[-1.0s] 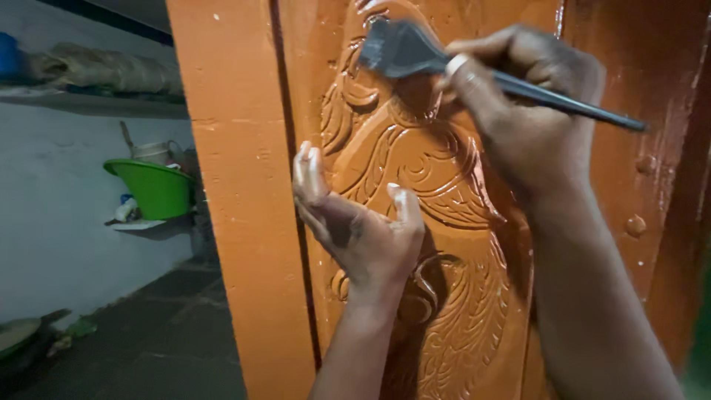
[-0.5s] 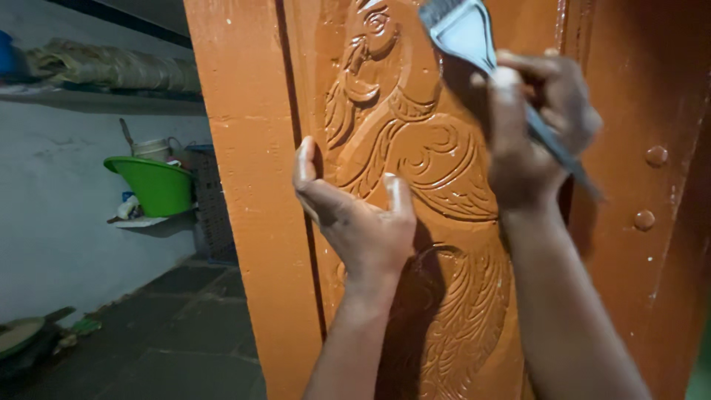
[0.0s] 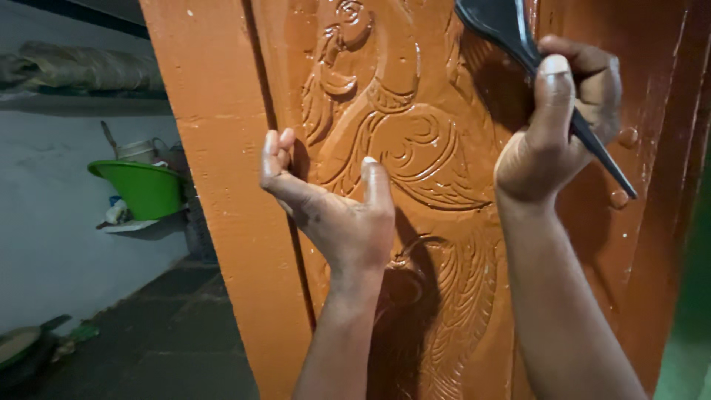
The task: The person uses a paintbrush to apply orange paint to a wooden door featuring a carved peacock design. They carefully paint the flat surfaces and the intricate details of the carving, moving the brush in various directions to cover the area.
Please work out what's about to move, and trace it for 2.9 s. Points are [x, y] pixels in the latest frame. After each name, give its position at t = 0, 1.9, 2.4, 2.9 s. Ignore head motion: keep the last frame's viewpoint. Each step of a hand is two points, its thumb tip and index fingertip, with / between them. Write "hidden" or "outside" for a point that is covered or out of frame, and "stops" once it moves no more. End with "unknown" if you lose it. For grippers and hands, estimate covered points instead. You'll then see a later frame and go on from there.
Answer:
black paintbrush: [541, 72] outside outside outside
left hand: [368, 162]/[275, 138] [372, 111]/[270, 69] [366, 118]/[260, 70] [370, 137]/[279, 95]
right hand: [555, 70]/[545, 56] outside outside outside

